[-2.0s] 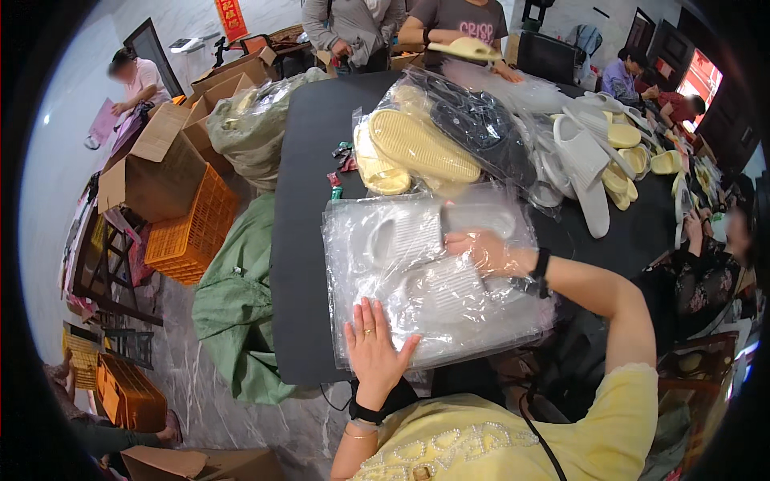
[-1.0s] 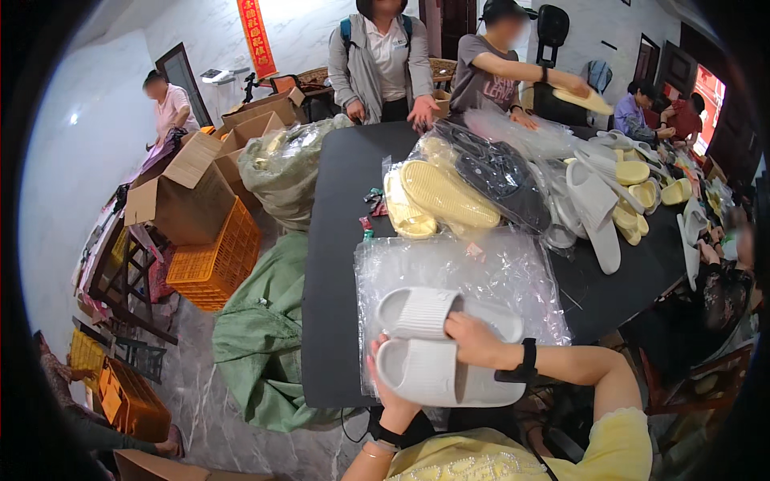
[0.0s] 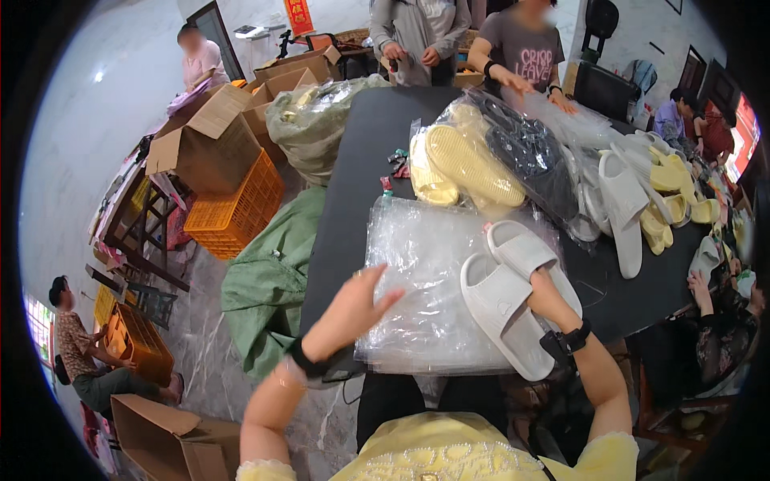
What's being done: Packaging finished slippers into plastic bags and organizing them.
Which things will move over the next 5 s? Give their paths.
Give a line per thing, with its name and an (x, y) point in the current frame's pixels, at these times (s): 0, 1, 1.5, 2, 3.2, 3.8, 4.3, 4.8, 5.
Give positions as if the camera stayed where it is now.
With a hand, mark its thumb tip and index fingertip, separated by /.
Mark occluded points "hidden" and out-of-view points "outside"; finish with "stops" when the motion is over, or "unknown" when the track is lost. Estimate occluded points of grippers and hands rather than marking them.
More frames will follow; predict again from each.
pair of light gray slippers: (517, 292) (516, 294) (503, 304) (443, 249) (635, 164) (616, 196) stops
left hand: (399, 294)/(383, 265) (381, 316)/(377, 325) (412, 351)/(406, 325) (424, 349)/(412, 321) (420, 349)/(408, 322) (419, 348)/(405, 322) (419, 353)/(403, 326) (396, 357)/(383, 329) (284, 353)/(283, 346)
right hand: (517, 290)/(517, 257) (521, 287)/(517, 263) (498, 310)/(482, 283) (430, 243)/(427, 225) (645, 153)/(650, 143) (485, 336)/(483, 317) (487, 342)/(484, 336) (436, 345)/(428, 338) (444, 346)/(439, 340)

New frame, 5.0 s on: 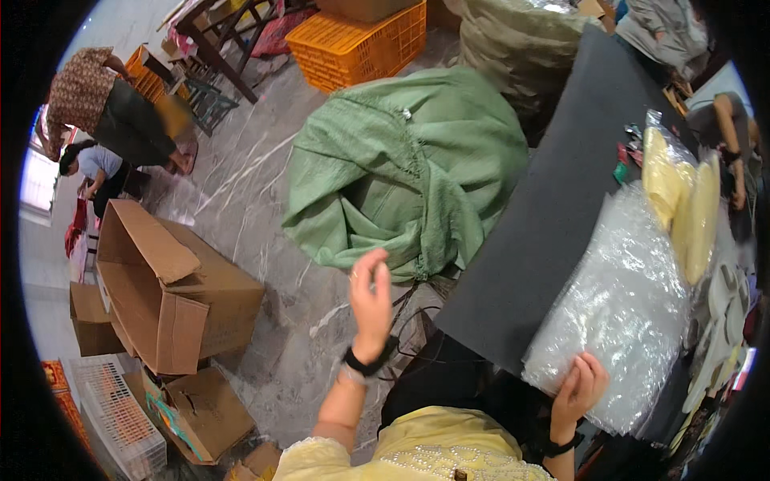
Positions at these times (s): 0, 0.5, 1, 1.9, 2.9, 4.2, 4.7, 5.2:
bunch of bagged yellow slippers: hidden hidden hidden hidden (268, 191) (723, 269) stops
green woven sack: (403, 174) (405, 170) (414, 159) (419, 142) (391, 180) stops
left hand: (380, 267)/(382, 255) (397, 201)/(399, 199) (413, 189)/(420, 191) (413, 181)/(420, 183) (235, 210)/(230, 205) (669, 360)/(688, 348) (529, 349)/(547, 316) (523, 363)/(533, 311)
right hand: (575, 369)/(576, 361) (572, 390)/(573, 380) (559, 404)/(564, 397) (559, 391)/(563, 383) (567, 363)/(573, 350) (550, 353)/(558, 341) (566, 375)/(575, 361) (684, 435)/(693, 418)

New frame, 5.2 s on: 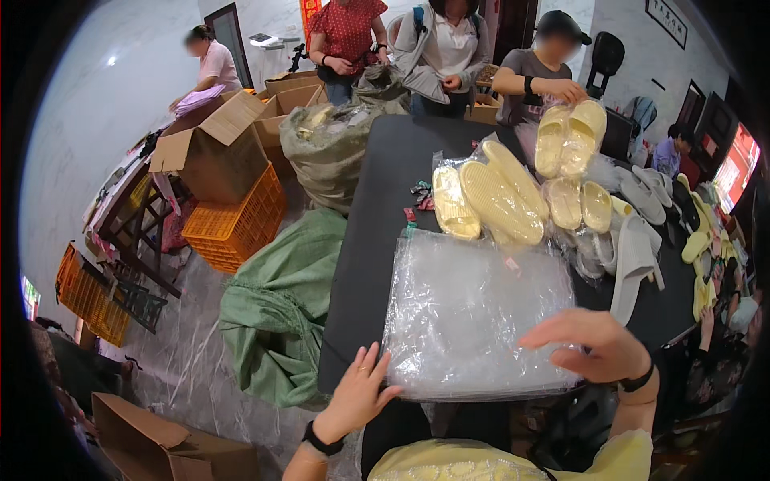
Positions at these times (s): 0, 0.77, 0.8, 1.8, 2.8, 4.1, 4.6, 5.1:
green woven sack: (279, 307) (279, 307) (279, 307) (298, 297) (197, 231) (254, 232) (343, 258) (388, 251)
left hand: (400, 388)/(384, 353) (308, 415)/(293, 408) (311, 419)/(296, 412) (335, 355)/(337, 362) (120, 18)/(123, 26) (154, 23)/(170, 19) (374, 198)/(378, 125) (286, 338)/(273, 360)
right hand: (551, 359)/(534, 343) (528, 364)/(518, 344) (528, 367)/(518, 346) (638, 342)/(645, 311) (579, 299)/(564, 277) (702, 160)/(690, 120) (411, 155)/(401, 147) (593, 108)/(589, 103)

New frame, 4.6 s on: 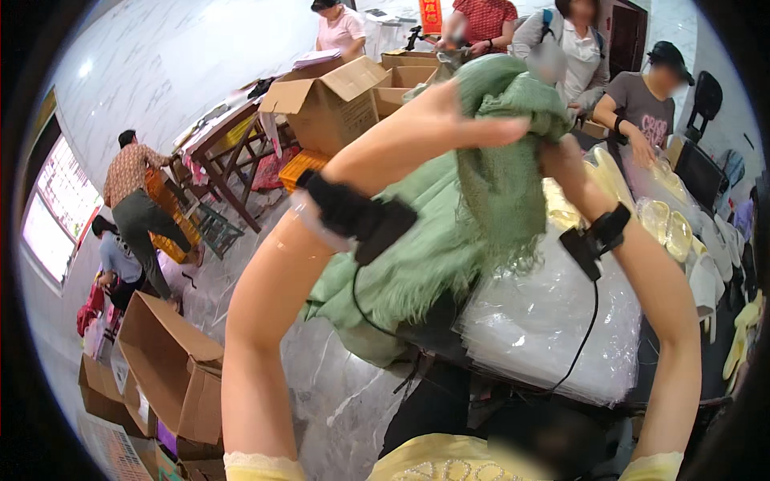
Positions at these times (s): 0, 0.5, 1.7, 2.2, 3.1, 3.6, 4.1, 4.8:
green woven sack: (439, 222) (479, 230) (344, 200) (363, 236) (243, 246) outside (629, 197) (591, 187)
left hand: (528, 135)/(524, 91) (356, 290)/(334, 310) (387, 200)/(391, 180) (242, 255)/(251, 232) (302, 183)/(316, 177) (437, 37)/(452, 42) (649, 139)/(640, 144) (440, 144)/(423, 146)
right hand: (527, 136)/(517, 129) (682, 137)/(679, 131) (458, 219)/(439, 192) (367, 207)/(337, 195) (226, 275)/(168, 262) (702, 119)/(711, 91) (686, 277)/(696, 267) (619, 229)/(625, 195)

